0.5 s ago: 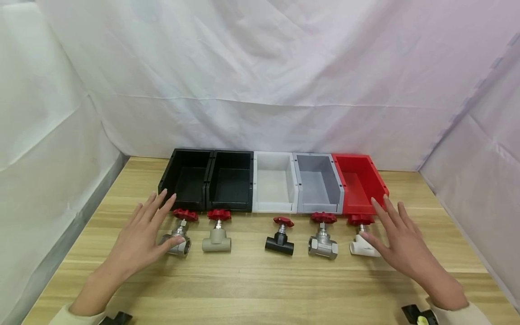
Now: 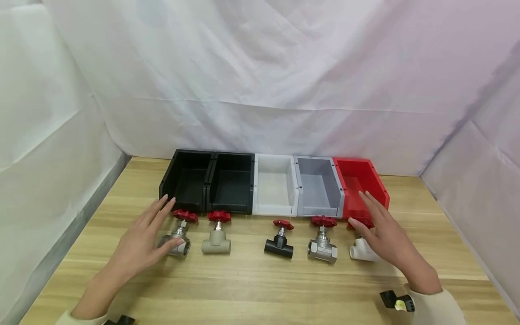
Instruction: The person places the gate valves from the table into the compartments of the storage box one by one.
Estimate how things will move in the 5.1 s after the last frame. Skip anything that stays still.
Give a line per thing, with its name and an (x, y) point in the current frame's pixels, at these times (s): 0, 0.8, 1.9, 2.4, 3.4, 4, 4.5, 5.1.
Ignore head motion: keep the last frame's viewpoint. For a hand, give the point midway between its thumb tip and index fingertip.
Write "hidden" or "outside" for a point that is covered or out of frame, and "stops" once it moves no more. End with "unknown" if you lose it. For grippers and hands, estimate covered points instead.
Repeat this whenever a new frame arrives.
left hand: (177, 222) (182, 236) (188, 252) (189, 252) (187, 252) (187, 252) (186, 252) (185, 245)
right hand: (356, 209) (340, 199) (338, 195) stops

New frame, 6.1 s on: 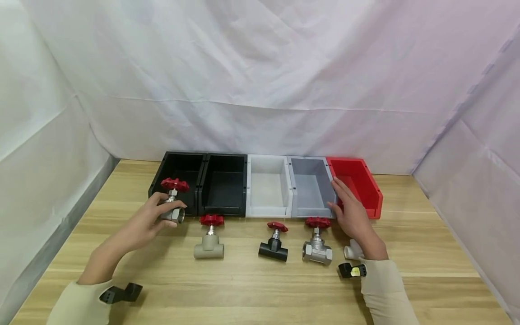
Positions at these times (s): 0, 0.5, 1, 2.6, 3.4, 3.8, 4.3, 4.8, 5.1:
silver metal gate valve with red handwheel: (172, 202) (177, 188) (181, 183) stops
left hand: (179, 217) (185, 201) (188, 194) (187, 194) (188, 194) (188, 194) (189, 194) (186, 198) (186, 207)

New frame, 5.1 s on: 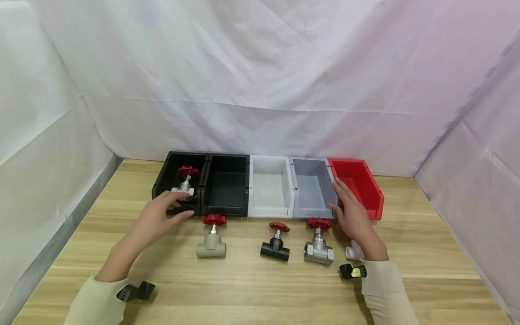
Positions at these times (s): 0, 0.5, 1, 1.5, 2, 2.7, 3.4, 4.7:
left hand: (189, 207) (207, 235) (214, 241) (217, 244) (220, 252) (221, 254) stops

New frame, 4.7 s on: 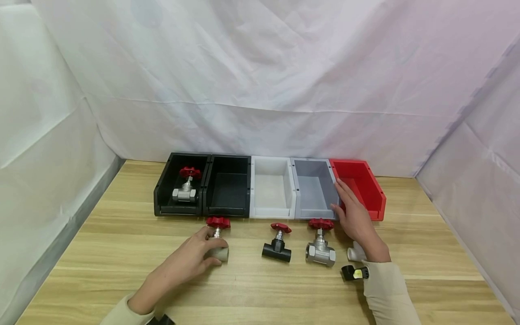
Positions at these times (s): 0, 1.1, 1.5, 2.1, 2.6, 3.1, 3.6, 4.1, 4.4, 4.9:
beige plastic gate valve with red handwheel: (217, 240) (220, 219) (224, 207) (226, 190) (229, 184) (231, 186) stops
left hand: (223, 258) (228, 235) (232, 222) (234, 202) (235, 195) stops

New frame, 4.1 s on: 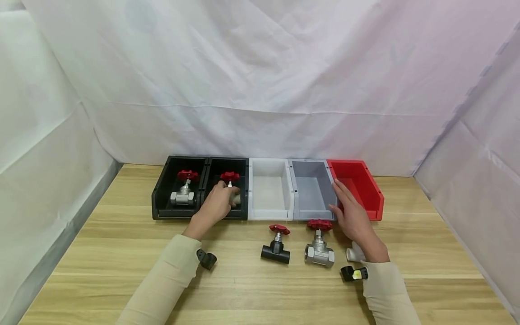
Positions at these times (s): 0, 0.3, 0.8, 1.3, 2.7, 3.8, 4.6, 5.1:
left hand: (235, 198) (236, 199) (236, 199) (236, 199) (242, 198) (280, 251) (284, 261) (285, 260)

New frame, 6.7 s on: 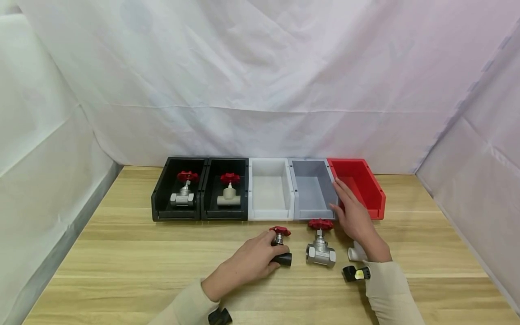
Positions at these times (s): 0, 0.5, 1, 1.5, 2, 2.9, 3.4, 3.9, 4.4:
black plastic gate valve with red handwheel: (279, 246) (279, 243) (278, 237) (278, 223) (275, 208) (276, 195) (273, 191) stops
left hand: (285, 261) (285, 257) (285, 249) (284, 233) (280, 217) (283, 203) (279, 199) (278, 195) (278, 194)

